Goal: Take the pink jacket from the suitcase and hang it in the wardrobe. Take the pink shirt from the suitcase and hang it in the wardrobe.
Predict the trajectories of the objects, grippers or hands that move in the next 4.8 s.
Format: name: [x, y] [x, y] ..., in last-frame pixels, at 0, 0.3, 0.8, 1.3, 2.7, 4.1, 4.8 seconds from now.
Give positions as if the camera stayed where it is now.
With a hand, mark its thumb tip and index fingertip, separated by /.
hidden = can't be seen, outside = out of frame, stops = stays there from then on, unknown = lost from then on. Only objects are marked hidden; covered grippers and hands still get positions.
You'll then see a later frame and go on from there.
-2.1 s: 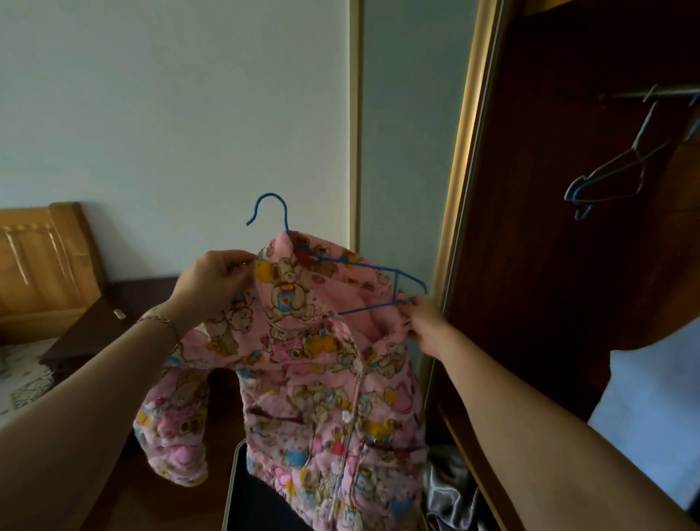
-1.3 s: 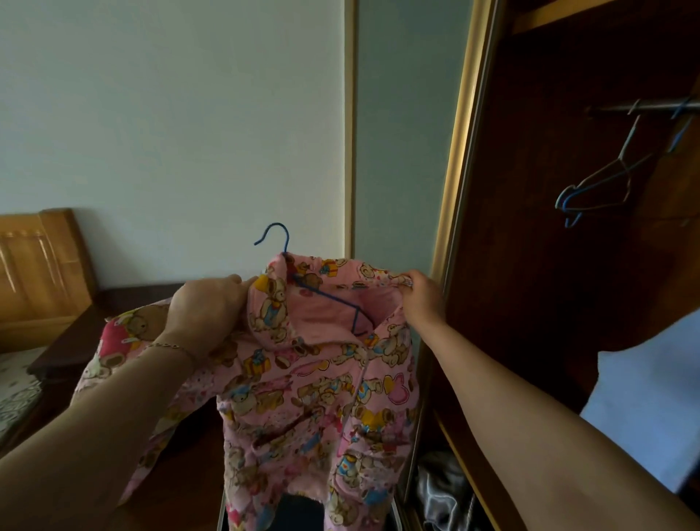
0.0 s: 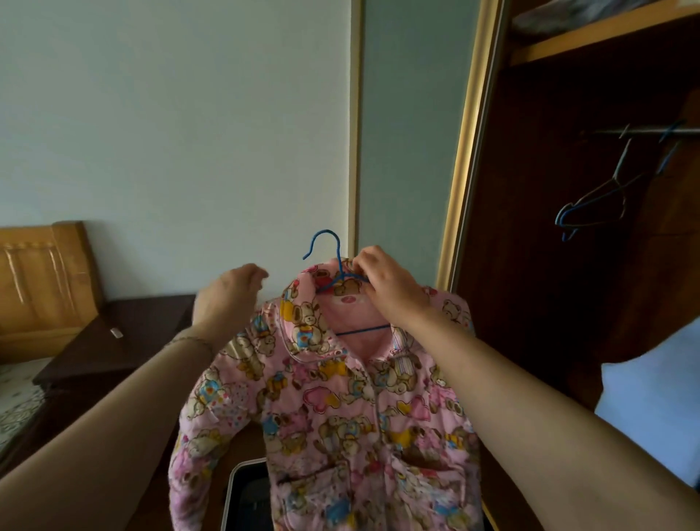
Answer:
pink cartoon-print jacket: [355, 422] [353, 409] [355, 386] [396, 390] [538, 341] [548, 327] [576, 340]
blue wire hanger: [345, 304] [348, 298] [366, 288] [444, 280] outside outside outside
left hand: [264, 271]/[271, 275] [307, 287]/[318, 258] [321, 273]/[301, 271] [360, 322]/[377, 310] [639, 263]/[645, 262] [671, 214]/[675, 218] [472, 244]/[479, 266]
right hand: [364, 280]/[356, 270] [369, 274]/[359, 267] [389, 268]/[381, 263] [472, 262]/[452, 252] outside outside [554, 230]/[541, 247]

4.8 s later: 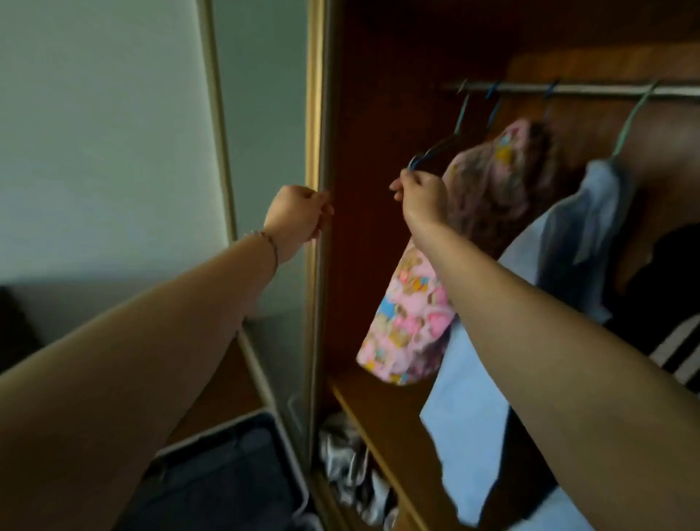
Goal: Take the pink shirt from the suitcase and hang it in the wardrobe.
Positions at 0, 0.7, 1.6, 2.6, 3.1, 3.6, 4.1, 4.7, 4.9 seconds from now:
left hand: [324, 190]/[331, 214] outside outside outside outside outside outside outside outside
right hand: [403, 174]/[390, 191] [245, 483]/[231, 510] outside outside outside outside outside outside outside

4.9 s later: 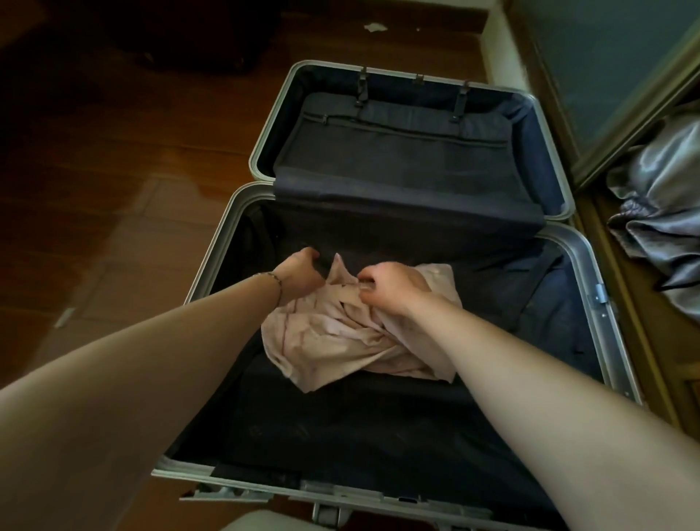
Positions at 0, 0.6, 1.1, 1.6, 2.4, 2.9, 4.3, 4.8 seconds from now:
pale pink collared shirt: [355, 331] [377, 315] [400, 284] [391, 284] [413, 259] [442, 229] [512, 66] [403, 254]
left hand: [327, 279]/[319, 254] [344, 306]/[342, 282] [371, 201]/[379, 206] [346, 170]/[370, 177] [350, 122]/[375, 128] [374, 29]/[383, 66] outside [279, 178]/[302, 185]
right hand: [355, 291]/[355, 281] [437, 247]/[423, 237] [462, 164]/[442, 168] [426, 213]/[408, 180] [500, 158]/[491, 150] [567, 95]/[557, 111] outside [512, 207]/[514, 216]

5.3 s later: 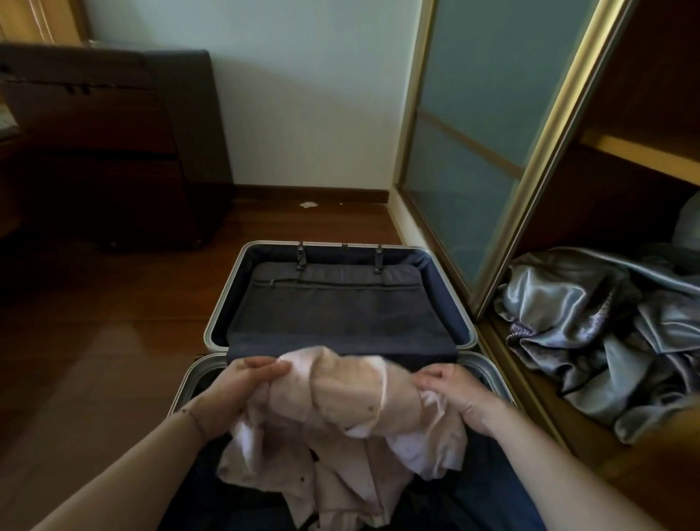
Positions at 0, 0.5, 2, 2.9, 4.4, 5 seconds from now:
pale pink collared shirt: [341, 438] [342, 437] outside hidden hidden hidden
left hand: [290, 371]/[294, 380] [295, 384]/[280, 389] outside unknown
right hand: [410, 378]/[408, 384] [400, 372]/[411, 383] outside unknown

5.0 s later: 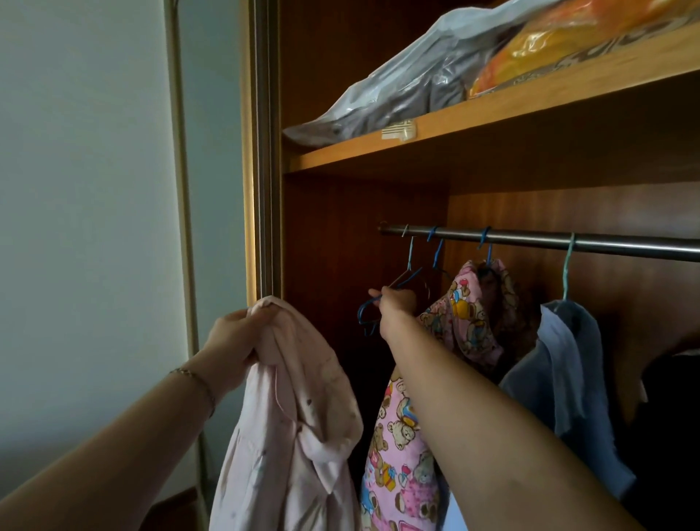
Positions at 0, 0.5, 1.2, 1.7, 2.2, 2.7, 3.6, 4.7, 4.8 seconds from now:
pale pink collared shirt: [290, 432] [325, 407] [355, 402] [282, 487] outside outside outside outside outside
blue wire hanger: [413, 293] [428, 285] [427, 290] [355, 325] [285, 370] [208, 398] outside outside outside
left hand: [275, 308]/[274, 315] [332, 280]/[325, 285] [359, 287]/[351, 293] [287, 312]/[284, 313] [179, 347]/[176, 354] [31, 376]/[66, 382] outside outside outside
right hand: [384, 290]/[382, 292] [391, 281]/[384, 281] [377, 282]/[371, 280] [314, 296]/[310, 309] [336, 304]/[342, 314] [270, 328]/[270, 360] [79, 450]/[104, 468] [139, 462]/[142, 494] [115, 469]/[119, 501]

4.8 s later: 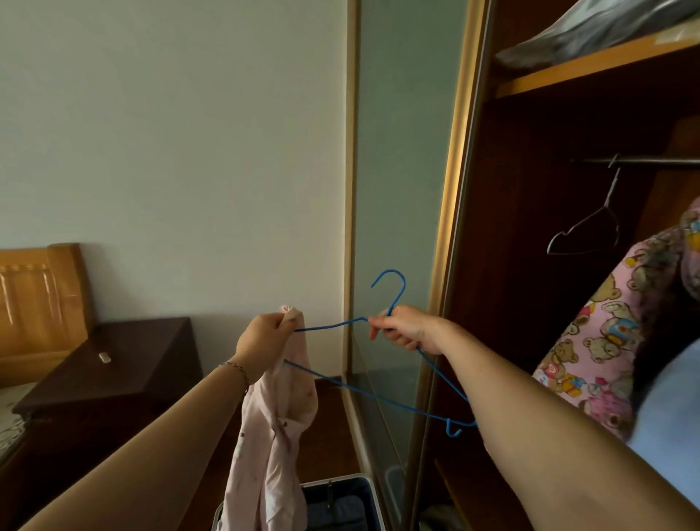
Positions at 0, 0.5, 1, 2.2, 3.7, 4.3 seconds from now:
pale pink collared shirt: [271, 432] [280, 428] [284, 435] [311, 421] [280, 413] [295, 429]
blue wire hanger: [377, 359] [348, 357] [366, 364] [355, 353] [316, 290] [271, 334]
left hand: [294, 309]/[285, 341] [281, 296]/[274, 325] [271, 298]/[272, 319] [332, 320]/[308, 330] [290, 268]/[279, 290] [247, 299]/[206, 332]
right hand: [368, 319]/[372, 337] [341, 323]/[347, 339] [359, 328]/[369, 342] [343, 319]/[348, 331] [340, 367]/[331, 364] [378, 335]/[372, 330]

